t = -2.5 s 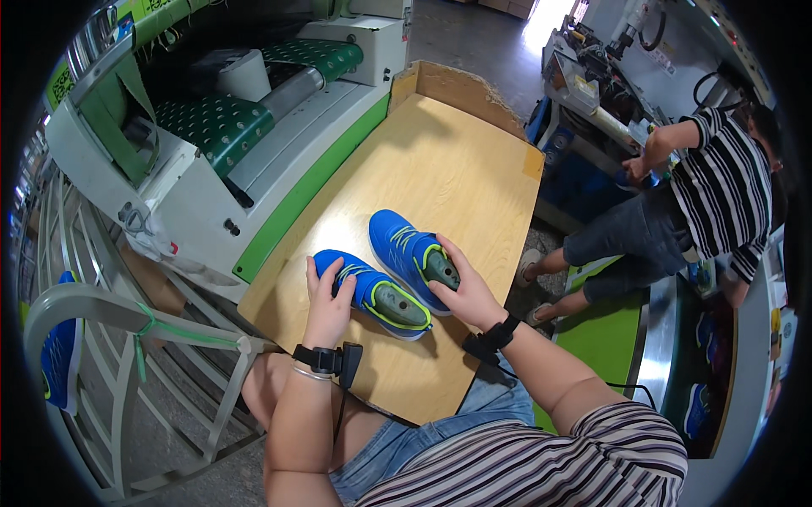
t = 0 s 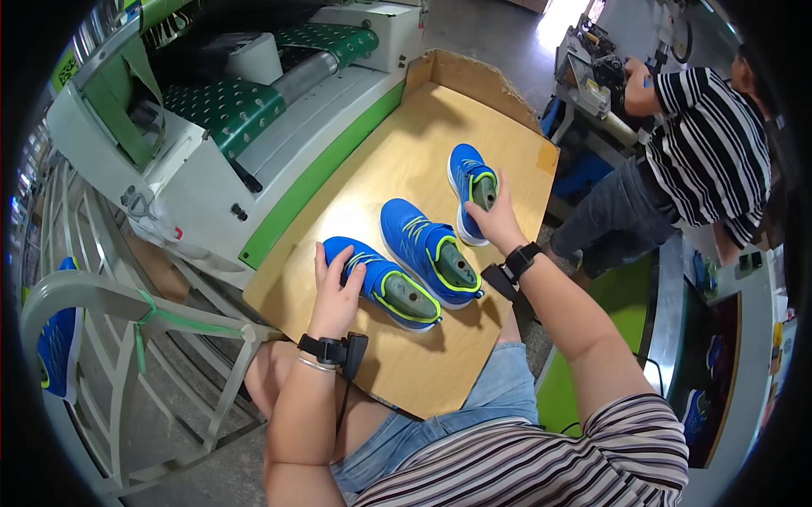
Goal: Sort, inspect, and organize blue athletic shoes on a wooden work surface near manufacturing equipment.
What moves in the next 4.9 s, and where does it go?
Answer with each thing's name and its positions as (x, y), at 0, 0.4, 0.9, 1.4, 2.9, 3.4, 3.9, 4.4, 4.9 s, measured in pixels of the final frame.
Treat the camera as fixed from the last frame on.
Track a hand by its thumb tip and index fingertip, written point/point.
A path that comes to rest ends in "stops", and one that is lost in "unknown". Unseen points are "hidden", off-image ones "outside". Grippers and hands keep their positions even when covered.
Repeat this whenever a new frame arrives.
blue sneaker with lime trim: (430, 252) (430, 252) (430, 252) (430, 252) (425, 253) (247, 93) (227, 78) stops
blue sneaker with lime trim: (473, 190) (459, 223) (460, 223) (454, 225) (468, 229) (390, 19) (312, 13) stops
blue sneaker with lime trim: hidden hidden hidden (436, 152) (436, 152) (436, 152) (426, 145) (437, 231) (413, 251)
right hand: (464, 206)/(489, 169) (470, 253)/(485, 211) (471, 250)/(486, 211) (474, 246)/(486, 213) (466, 256)/(476, 222) (394, 38)/(422, 3) (395, 197)/(400, 143) (448, 273)/(461, 229) (431, 298)/(443, 245)

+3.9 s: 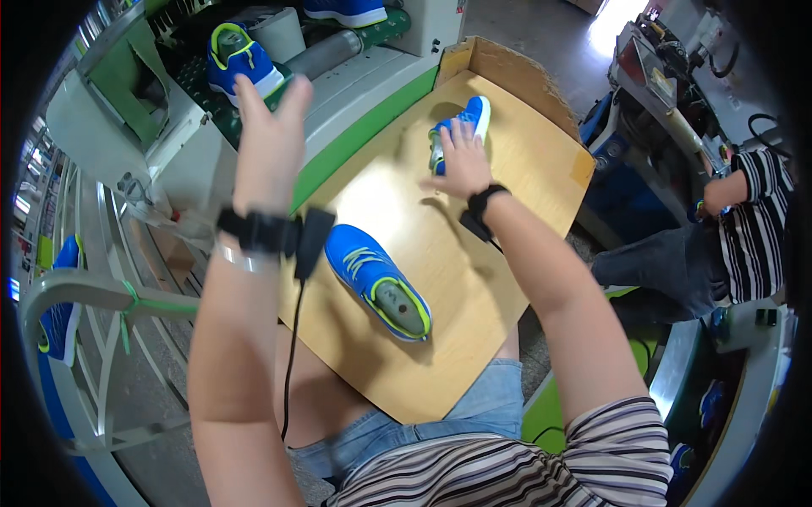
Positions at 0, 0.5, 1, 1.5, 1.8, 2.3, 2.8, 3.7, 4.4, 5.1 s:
blue sneaker with lime trim: (461, 131) (460, 229) (431, 245) stops
blue sneaker with lime trim: hidden hidden (453, 115) (453, 115) (453, 115) (485, 139) (476, 226) (476, 219) (471, 223) (471, 230)
blue sneaker with lime trim: hidden hidden hidden hidden hidden hidden hidden hidden (606, 95) (503, 166)
left hand: (300, 80)/(247, 82) (374, 283)/(341, 265) (415, 279)/(351, 259) (417, 300)/(351, 268) (419, 307)/(354, 272) (419, 305)/(353, 269) (420, 280)/(408, 244) (400, 275)/(398, 255) (413, 286)/(409, 264) (416, 285)/(414, 264)
right hand: (425, 181)/(437, 124) (466, 273)/(489, 227) (443, 297)/(466, 243) (460, 215)/(456, 177) (435, 170)/(440, 132) (460, 136)/(508, 120) (475, 250)/(501, 203) (470, 240)/(493, 200) (476, 243)/(500, 208) (519, 197)/(551, 192)

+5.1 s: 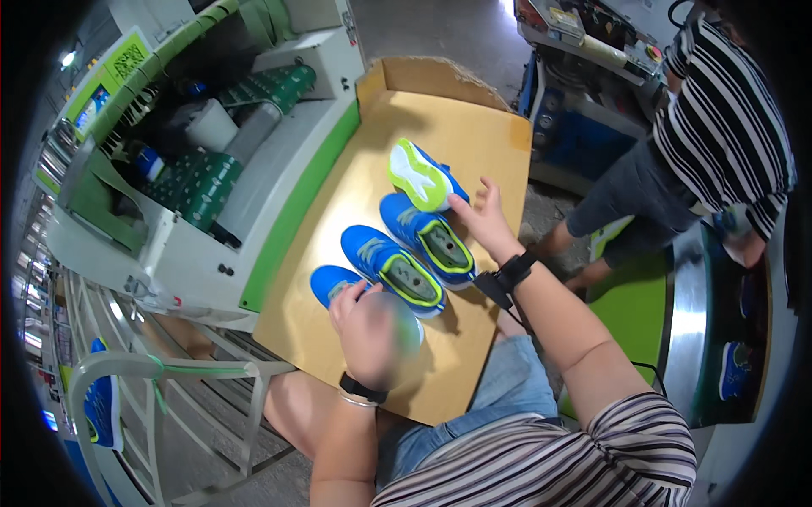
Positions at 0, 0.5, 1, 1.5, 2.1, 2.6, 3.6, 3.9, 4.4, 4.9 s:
blue sneaker with lime trim: (355, 302) (355, 302) (355, 302) (355, 321) (314, 355) stops
blue sneaker with lime trim: (392, 269) (392, 269) (392, 269) (392, 269) (332, 312) (325, 311) stops
blue sneaker with lime trim: (429, 240) (429, 240) (429, 240) (429, 240) (373, 282) (369, 283) (360, 275) stops
blue sneaker with lime trim: (425, 177) (410, 160) (434, 192) (441, 219) (413, 259) (423, 267) (431, 266) stops
blue sneaker with lime trim: hidden hidden hidden hidden hidden hidden (387, 148) (386, 146) (472, 188) (483, 206)
left hand: (387, 306)/(379, 289) (379, 307)/(371, 290) (383, 305)/(374, 288) (370, 324)/(359, 305) (403, 357)/(404, 320) (426, 346)/(425, 313) (426, 347)/(420, 315) (428, 345)/(426, 316) (429, 349)/(425, 311) (440, 336)/(430, 290)
right hand: (451, 198)/(482, 180) (427, 197)/(438, 140) (435, 206)/(446, 164) (454, 240)/(457, 191) (437, 278)/(436, 227) (446, 287)/(446, 239) (435, 240)/(441, 207) (420, 151)/(421, 110) (519, 179)/(503, 159) (463, 227)/(501, 189)

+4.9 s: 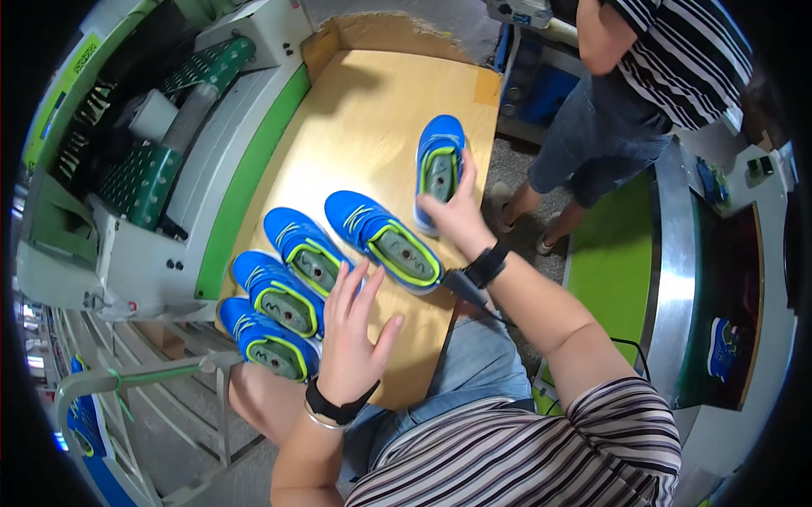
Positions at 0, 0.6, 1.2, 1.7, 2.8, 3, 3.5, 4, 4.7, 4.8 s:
blue sneaker with lime trim: (308, 253) (308, 253) (308, 253) (308, 253) (308, 253) (308, 253) (300, 258) (272, 186) (114, 113) (114, 113)
blue sneaker with lime trim: (383, 241) (160, 166) (79, 194) stops
blue sneaker with lime trim: (439, 171) (370, 237) (190, 65) (158, 79) stops
blue sneaker with lime trim: hidden hidden outside outside (310, 224) (174, 234) (139, 194) (119, 188) (81, 215) (81, 215)
left hand: (390, 320)/(376, 271) (127, 193)/(175, 145) (315, 309)/(287, 257) (337, 328)/(304, 270) (318, 306)/(342, 255) (174, 272)/(231, 219) (132, 222)/(171, 171) (139, 203)/(168, 169) (243, 280)/(228, 240) (321, 322)/(277, 276)
right hand: (421, 194)/(467, 149) (407, 273)/(412, 219) (217, 55)/(236, 27) (274, 200)/(257, 173) (379, 241)/(379, 218) (328, 284)/(323, 219) (333, 300)/(323, 243) (341, 167)/(346, 142) (302, 226)/(284, 179) (364, 294)/(347, 252)

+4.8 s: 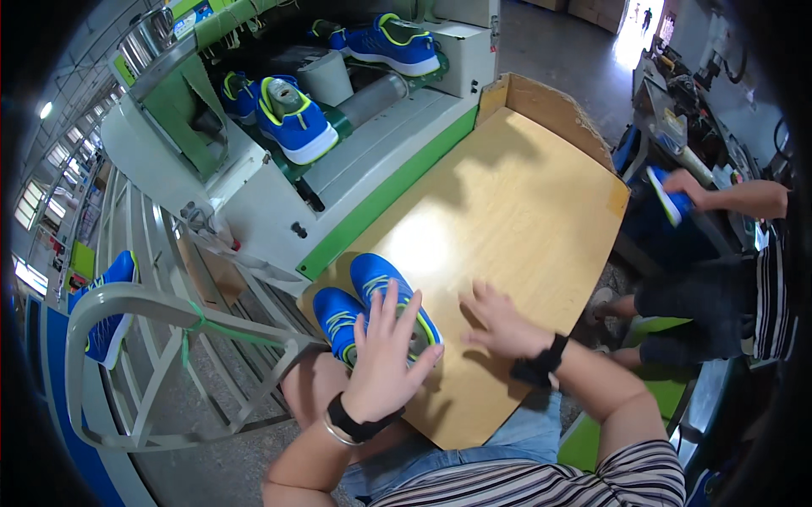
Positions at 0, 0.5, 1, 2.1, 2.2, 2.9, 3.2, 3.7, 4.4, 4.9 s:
blue sneaker with lime trim: (667, 194) (667, 194) (498, 165) (455, 315) (460, 317) (470, 322) (455, 326) (451, 318) (454, 306) (435, 303)
left hand: (438, 352)/(414, 294) (438, 362)/(424, 312) (438, 366)/(426, 317) (442, 345)/(414, 300) (439, 348)/(410, 304) (433, 349)/(409, 309) (437, 346)/(413, 306) (435, 344)/(412, 304) (433, 348)/(411, 307) (594, 451)/(605, 429)
right hand: (463, 340)/(461, 296) (471, 373)/(470, 335) (452, 217)/(469, 164) (459, 327)/(480, 282) (456, 329)/(477, 285) stops

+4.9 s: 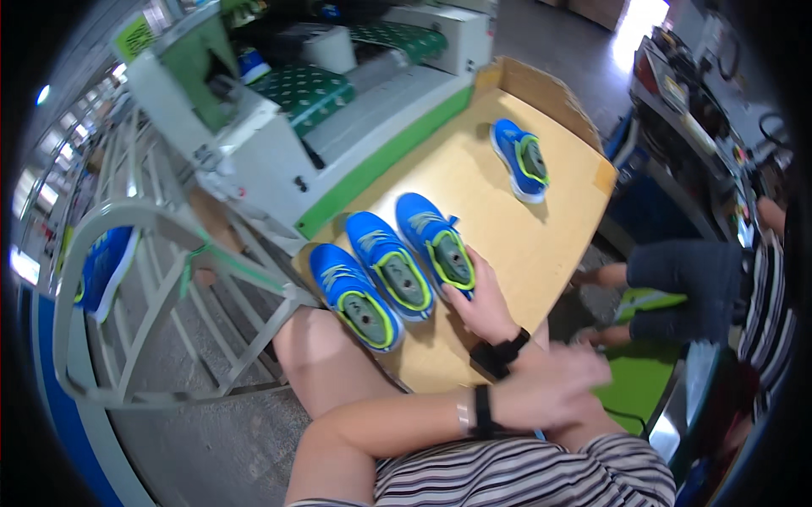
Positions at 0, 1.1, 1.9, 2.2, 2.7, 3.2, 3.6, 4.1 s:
blue sneaker with lime trim: (520, 160) (520, 160) (520, 160) (520, 160) (520, 160) (520, 160) (554, 181) (513, 231)
left hand: (590, 406)/(600, 385) (634, 480)/(673, 422) (613, 492)/(676, 434) (612, 491)/(676, 427) (595, 489)/(661, 425) (580, 469)/(636, 417) (448, 300)/(445, 244) (443, 322)/(442, 256)
right hand: (447, 287)/(471, 249) (462, 283)/(478, 245) unknown

